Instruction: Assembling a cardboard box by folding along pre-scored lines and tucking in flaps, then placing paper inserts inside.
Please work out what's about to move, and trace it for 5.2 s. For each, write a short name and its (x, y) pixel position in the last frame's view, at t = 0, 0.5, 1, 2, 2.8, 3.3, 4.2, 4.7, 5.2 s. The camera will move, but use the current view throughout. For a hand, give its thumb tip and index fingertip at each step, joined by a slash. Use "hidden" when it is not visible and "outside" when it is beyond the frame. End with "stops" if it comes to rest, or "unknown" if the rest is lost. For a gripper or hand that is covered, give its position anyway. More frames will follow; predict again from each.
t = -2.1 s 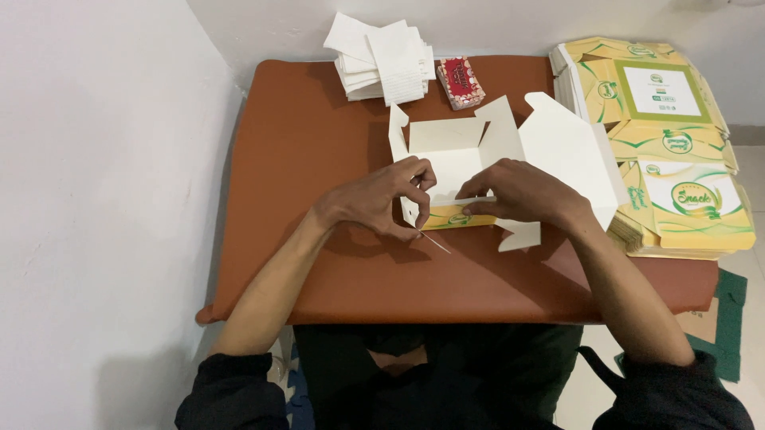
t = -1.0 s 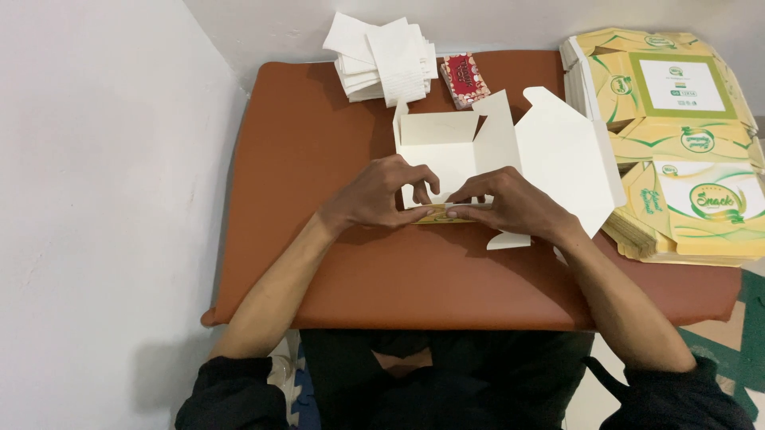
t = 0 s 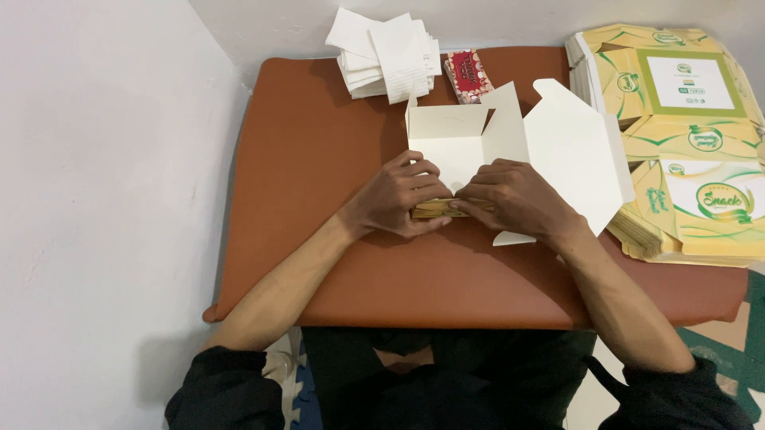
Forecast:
yellow and white cardboard snack box: (458, 159) (460, 156) (459, 150) (461, 154) (466, 159) (466, 155) (462, 152) (455, 152) (452, 177)
left hand: (451, 222)/(449, 201) (419, 227)/(426, 201) (418, 218)/(426, 191) (354, 170)/(342, 148) (347, 178)/(315, 146) (452, 217)/(447, 200) (445, 204)/(442, 201) (447, 204)/(440, 202) (451, 236)/(443, 218)
right hand: (455, 204)/(462, 200) (455, 201)/(459, 199) (453, 193)/(461, 192) (460, 198)/(467, 197) (463, 202)/(468, 199) (465, 200)/(469, 195) (490, 196)/(492, 183) (476, 205)/(484, 194) (481, 233)/(477, 227)

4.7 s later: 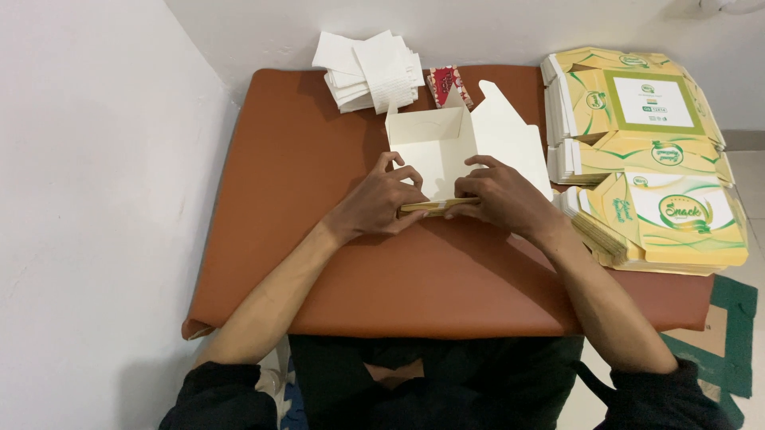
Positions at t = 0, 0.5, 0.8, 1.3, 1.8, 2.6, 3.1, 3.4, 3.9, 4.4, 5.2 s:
yellow and white cardboard snack box: (434, 161) (429, 184) (431, 227) (436, 221) (434, 220) (420, 187) (426, 184) (422, 182) stops
left hand: (426, 211)/(420, 209) (427, 240)/(421, 223) (381, 192)/(400, 179) (412, 256)/(431, 232) (401, 263)/(412, 251) (422, 225)/(422, 218) (425, 217)/(435, 194) (428, 219)/(430, 195) (373, 230)/(401, 236) (393, 221)/(387, 217) (411, 222)/(420, 211)
right hand: (454, 212)/(461, 202) (456, 238)/(453, 232) (485, 271)/(480, 257) (479, 199)/(465, 194) (469, 182)/(463, 177) (485, 226)/(461, 219) (460, 222)/(481, 216) (447, 220)/(453, 202) (437, 218)/(449, 209) (436, 221)/(449, 210) (431, 227)/(427, 211)

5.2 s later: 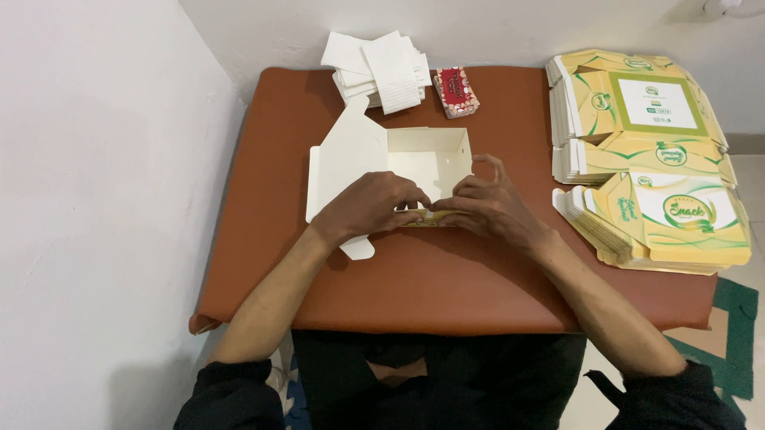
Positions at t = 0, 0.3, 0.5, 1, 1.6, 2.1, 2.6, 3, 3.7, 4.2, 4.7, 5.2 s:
yellow and white cardboard snack box: (428, 174) (434, 180) (464, 226) (469, 232) (455, 176) (447, 174) (449, 176) (449, 173) stops
left hand: (418, 218)/(427, 207) (423, 229)/(427, 223) (418, 251)/(423, 251) (393, 159)/(407, 151) (388, 133)/(390, 126) (390, 147)/(402, 119) (394, 163)/(401, 136) (392, 167)/(402, 137) (393, 153)/(396, 128) (392, 149)/(393, 133) (401, 139)/(394, 137) (391, 178)/(382, 121)
right hand: (438, 224)/(434, 207) (446, 229)/(443, 211) (481, 162)/(484, 147) (513, 153)/(520, 140) (520, 136)/(529, 117) (504, 154)/(514, 113) (499, 162)/(502, 127) (498, 162)/(499, 134) (494, 171)/(492, 141) (499, 168)/(493, 139) (491, 175)/(488, 146) (494, 175)/(491, 147)

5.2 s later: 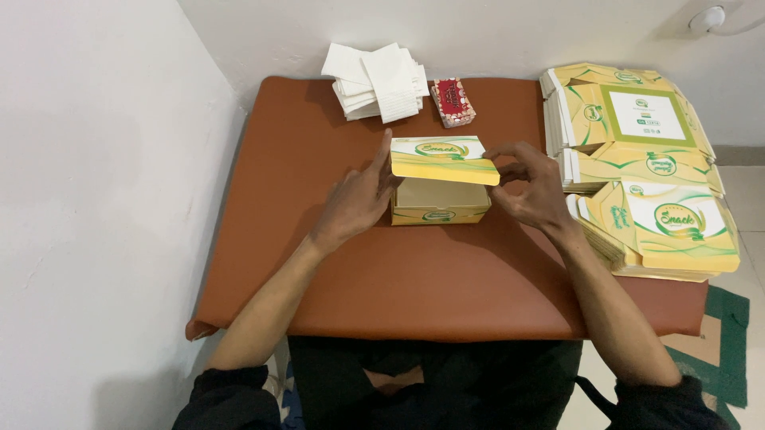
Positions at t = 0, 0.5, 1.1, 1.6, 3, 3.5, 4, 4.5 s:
yellow and white cardboard snack box: (441, 180) (440, 179) (436, 172) (435, 172) (450, 199) (445, 219) stops
white paper napkin: (390, 82) (390, 82) (390, 82) (390, 82) (390, 82) (390, 82) (394, 84) (431, 90)
left hand: (390, 184)/(381, 129) (406, 209)/(393, 124) (415, 196)/(431, 171) (417, 204)/(431, 179) (399, 251)/(393, 169) (360, 126)/(369, 121) (367, 121)/(386, 118) (343, 128)/(397, 101)
right hand: (491, 182)/(488, 155) (491, 182)/(486, 154) (474, 187)/(463, 160) (469, 191)/(458, 178) (525, 150)/(538, 100) (524, 129)/(513, 175) (554, 137)/(510, 130) (522, 144)/(507, 141)

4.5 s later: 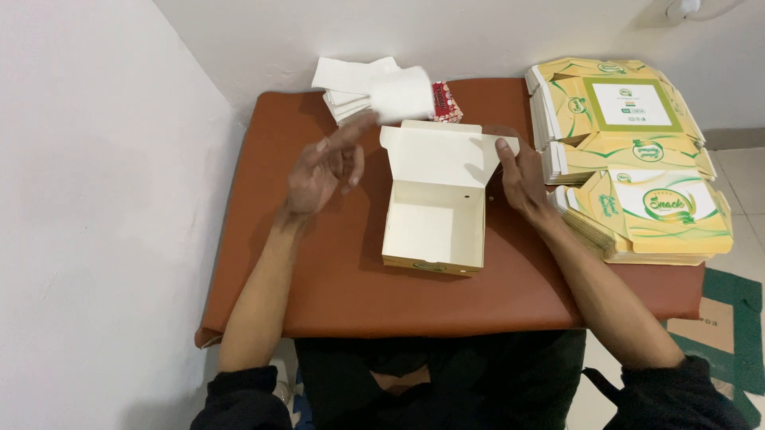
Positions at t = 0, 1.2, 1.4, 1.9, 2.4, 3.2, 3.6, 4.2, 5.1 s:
yellow and white cardboard snack box: (436, 216) (435, 225) (435, 224) (436, 221) (453, 236) (444, 237) (446, 237) (450, 205) (445, 171)
white paper napkin: (400, 94) (493, 215) stops
red patterned card: (445, 102) (447, 107) (450, 107) (479, 105) (460, 232) stops
stack of red patterned cards: (446, 104) (446, 104) (446, 104) (446, 104) (446, 104) (454, 104) (464, 97) (455, 93) (455, 93)
left hand: (323, 135)/(375, 107) (419, 109)/(425, 107) (423, 106)/(424, 109) (457, 119)/(459, 122) (459, 210)/(444, 203) (435, 124)/(463, 82) (461, 114)/(468, 71) (417, 141)/(383, 105) (393, 146)/(394, 124)
right hand: (503, 140)/(491, 138) (495, 141)/(485, 149) (493, 143)/(491, 145) (496, 136)/(486, 148) (489, 142)/(484, 155) (493, 141)/(482, 150) (491, 143)/(481, 150) (520, 131)/(520, 121) (496, 143)/(508, 129)

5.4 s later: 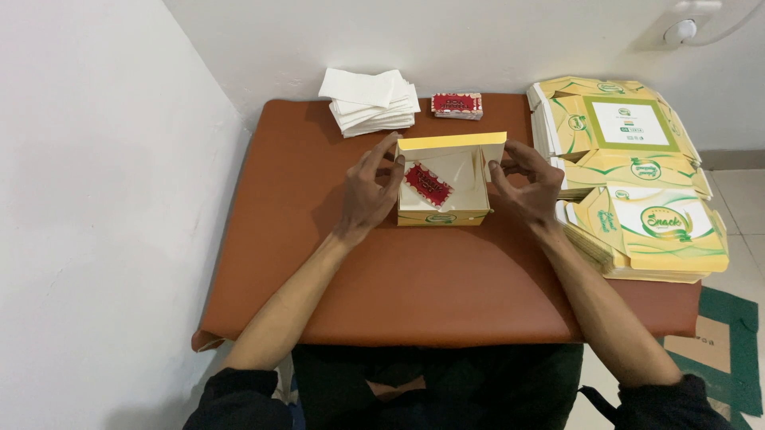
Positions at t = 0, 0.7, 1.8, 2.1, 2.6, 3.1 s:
yellow and white cardboard snack box: (445, 183) (446, 184) (441, 181) (441, 179) (440, 181) (416, 186)
left hand: (400, 162)/(399, 139) (406, 177)/(400, 144) (413, 203)/(424, 190) (422, 216)/(437, 190) (427, 211)/(440, 201) (411, 223)/(419, 207)
right hand: (492, 163)/(503, 139) (485, 171)/(491, 146) (469, 201)/(456, 189) (456, 209)/(449, 191) (451, 206)/(446, 199) (470, 200)/(461, 186)

